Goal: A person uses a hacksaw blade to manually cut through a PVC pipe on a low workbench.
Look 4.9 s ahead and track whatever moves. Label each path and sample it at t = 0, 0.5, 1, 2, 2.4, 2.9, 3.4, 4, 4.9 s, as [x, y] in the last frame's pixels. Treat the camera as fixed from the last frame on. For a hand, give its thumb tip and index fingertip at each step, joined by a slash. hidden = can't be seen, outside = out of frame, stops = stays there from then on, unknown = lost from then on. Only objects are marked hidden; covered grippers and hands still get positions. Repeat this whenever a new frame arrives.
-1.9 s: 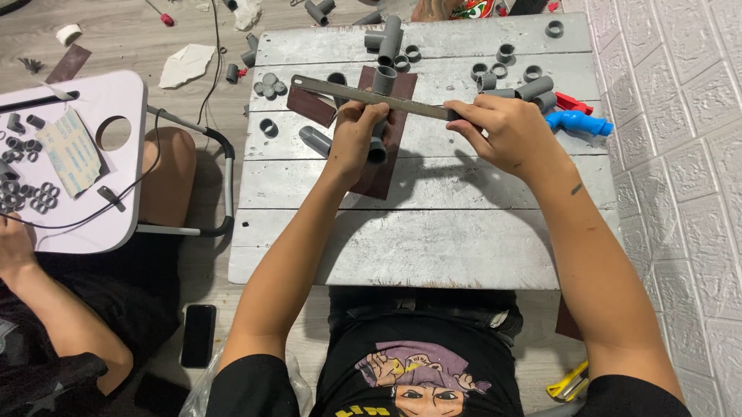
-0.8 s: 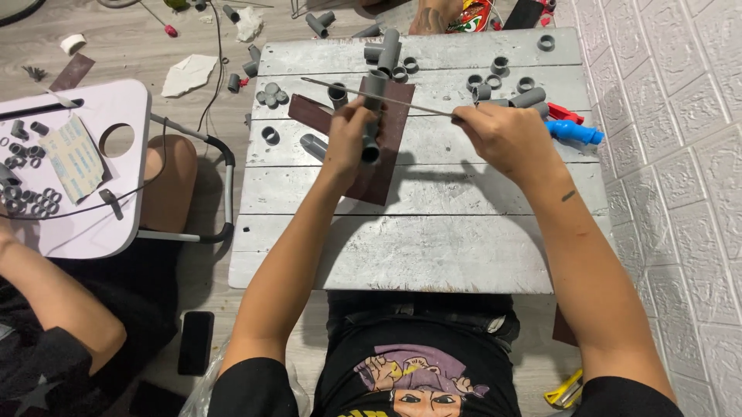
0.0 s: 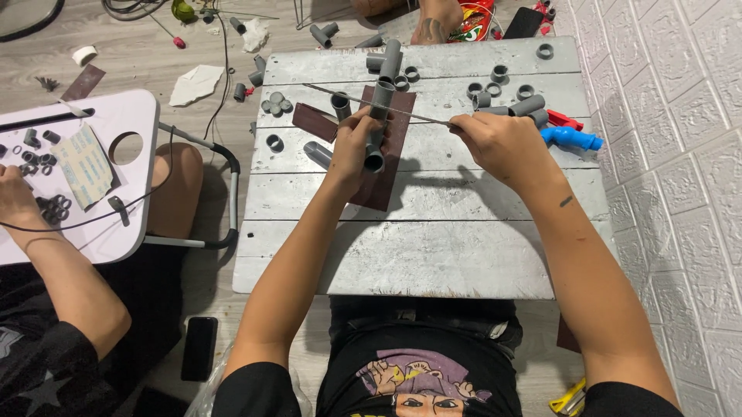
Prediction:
hacksaw blade: [380, 107] [415, 97] [383, 106] [381, 107] [379, 106] [379, 108] [373, 132] [374, 115] [379, 106]
long gray PVC pipe: [379, 124] [345, 112] [367, 122] [376, 126] [371, 124] [380, 128] [394, 141] [380, 126] [362, 115]
left hand: [383, 123]/[394, 120] [348, 106]/[359, 104] [370, 118]/[380, 115] [382, 122]/[392, 119] [379, 121]/[388, 119] [385, 126]/[392, 132] [408, 153]/[409, 144] [398, 134]/[400, 124] [373, 112]/[376, 111]
right hand: [459, 126]/[459, 127] [480, 116]/[479, 115] [465, 123]/[460, 122] [459, 126]/[456, 123] [458, 123]/[455, 123] [460, 127]/[455, 125] [443, 149]/[443, 145] [456, 136]/[455, 130] [455, 135]/[451, 130]

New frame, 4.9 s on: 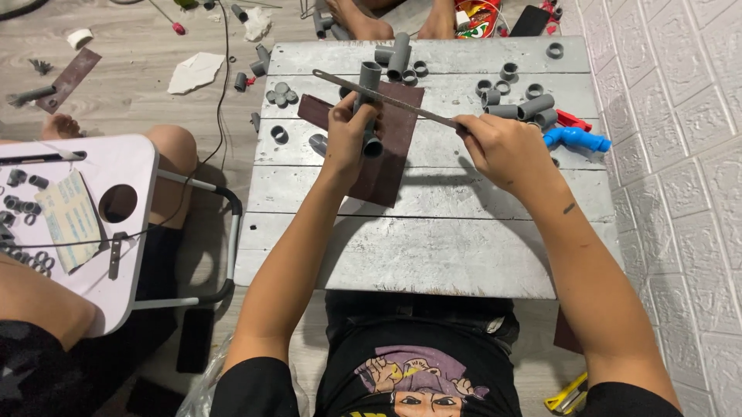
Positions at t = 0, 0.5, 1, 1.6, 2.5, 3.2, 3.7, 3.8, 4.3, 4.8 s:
hacksaw blade: [388, 100] [397, 98] [415, 95] [417, 96] [410, 95] [402, 88] [406, 88] [404, 89] [411, 92] [422, 79]
long gray PVC pipe: [371, 109] [365, 107] [361, 107] [364, 110] [359, 108] stops
left hand: [383, 106]/[386, 105] [375, 104]/[379, 102] [371, 100]/[375, 99] [378, 106]/[380, 103] [377, 106]/[373, 100] [371, 101]/[363, 102] [373, 102]/[367, 97] [373, 102]/[367, 99] stops
right hand: [465, 132]/[461, 127] [476, 122]/[471, 119] [501, 112]/[491, 104] [496, 113]/[487, 106] [474, 128]/[472, 126] [461, 138]/[469, 153] [466, 133]/[480, 156] [465, 134]/[480, 159] [469, 129]/[490, 163] [469, 134]/[494, 170]

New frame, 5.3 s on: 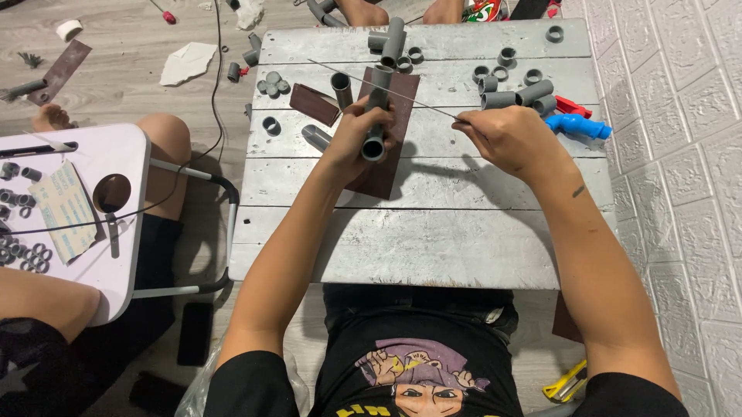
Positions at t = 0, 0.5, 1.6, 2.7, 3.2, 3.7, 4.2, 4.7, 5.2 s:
hacksaw blade: [387, 91] [384, 95] [383, 99] [361, 118] [371, 112] [382, 110] [413, 99] [387, 113] [361, 125]
long gray PVC pipe: [377, 112] [383, 117] [389, 120] [401, 137] [390, 131] [389, 129] [380, 121] [390, 130] [401, 138]
left hand: [396, 114]/[394, 108] [399, 121]/[398, 115] [407, 124]/[406, 120] [429, 133]/[411, 142] [423, 122]/[407, 136] [419, 116]/[402, 134] [404, 116]/[392, 129] [417, 122]/[403, 133] [426, 129]/[413, 148]
right hand: [464, 126]/[463, 122] [459, 127]/[457, 124] [464, 115]/[462, 114] [443, 116]/[439, 113] [448, 112]/[447, 109] [456, 104]/[455, 103] [492, 88]/[486, 86] [466, 98]/[463, 98] [452, 107]/[442, 110]

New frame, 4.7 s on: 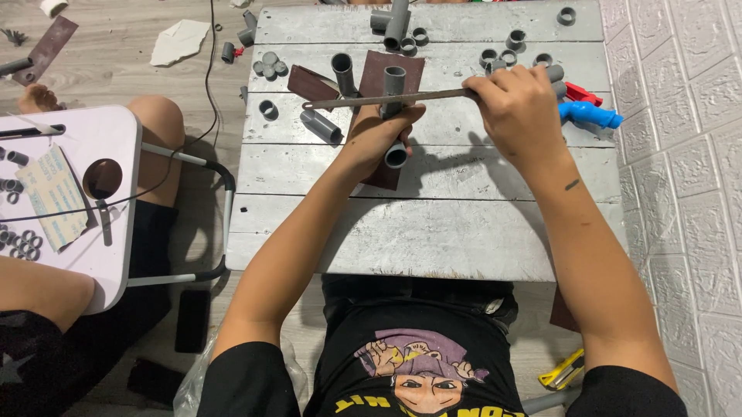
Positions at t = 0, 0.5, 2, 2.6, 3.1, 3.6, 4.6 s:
hacksaw blade: [391, 98] [364, 111] [343, 111] [345, 108] [348, 107] [359, 100] [352, 113]
long gray PVC pipe: [394, 117] [406, 125] [416, 126] [417, 124] [418, 123] [414, 121] [418, 128]
left hand: [423, 109]/[408, 121] [432, 116]/[418, 136] [431, 126]/[433, 133] [438, 121]/[427, 134] [439, 120]/[429, 132] [444, 111]/[421, 131] [440, 125]/[426, 142]
right hand: [475, 84]/[471, 84] [460, 94]/[449, 97] [445, 96]/[439, 106] [459, 96]/[446, 103] [459, 97]/[447, 104] [475, 99]/[456, 96] [461, 99]/[447, 108]

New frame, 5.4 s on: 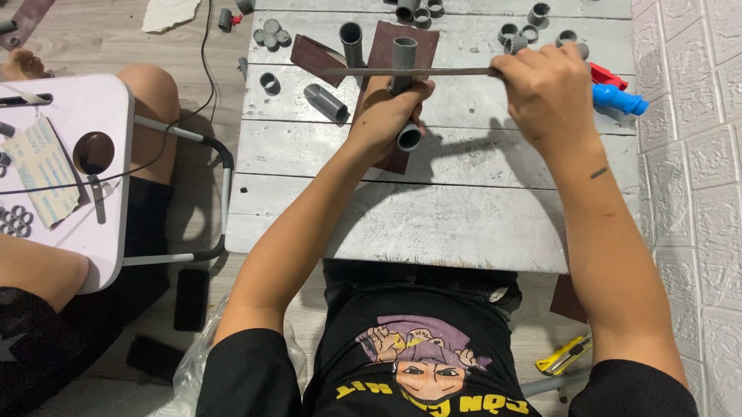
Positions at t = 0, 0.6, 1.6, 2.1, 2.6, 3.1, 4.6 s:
hacksaw blade: [403, 72] [365, 86] [350, 89] [372, 83] [396, 70] [383, 79] [408, 65]
long gray PVC pipe: [405, 94] [422, 107] [428, 109] [417, 102] [399, 93] [409, 101] [390, 88]
left hand: [432, 86]/[426, 97] [443, 105]/[431, 121] [447, 105]/[432, 120] [449, 97]/[432, 110] [432, 89]/[416, 113] [438, 100]/[424, 116] [422, 86]/[406, 105]
right hand: [510, 61]/[499, 67] [484, 81]/[467, 90] [485, 83]/[461, 83] [500, 81]/[476, 83] [513, 67]/[499, 75] [497, 73]/[481, 79] [508, 68]/[496, 79]

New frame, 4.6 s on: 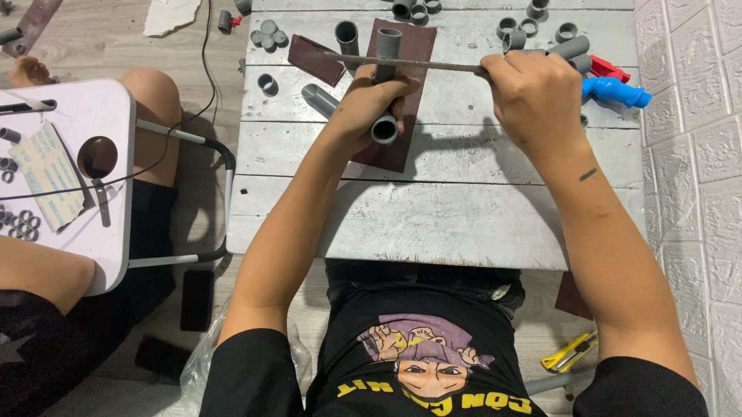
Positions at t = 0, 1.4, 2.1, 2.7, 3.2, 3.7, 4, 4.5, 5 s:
hacksaw blade: [405, 63] [357, 73] [369, 69] [381, 62] [401, 63] [353, 74] [356, 68] [363, 71] [362, 81]
long gray PVC pipe: [386, 86] [411, 103] [405, 102] [390, 89] [387, 88] [415, 105] [416, 102] [420, 101] [416, 95]
left hand: [418, 83]/[403, 103] [435, 107]/[418, 121] [436, 100]/[409, 113] [421, 90]/[405, 105] [418, 87]/[408, 98] [441, 107]/[422, 118] [443, 106]/[421, 120] [438, 107]/[420, 111] [430, 95]/[414, 105]
right hand: [506, 63]/[495, 75] [483, 88]/[469, 96] [470, 74]/[470, 82] [481, 71]/[482, 79] [494, 62]/[493, 68] [469, 81]/[462, 90] [469, 80]/[464, 89] [467, 89]/[463, 93] [460, 90]/[466, 97]

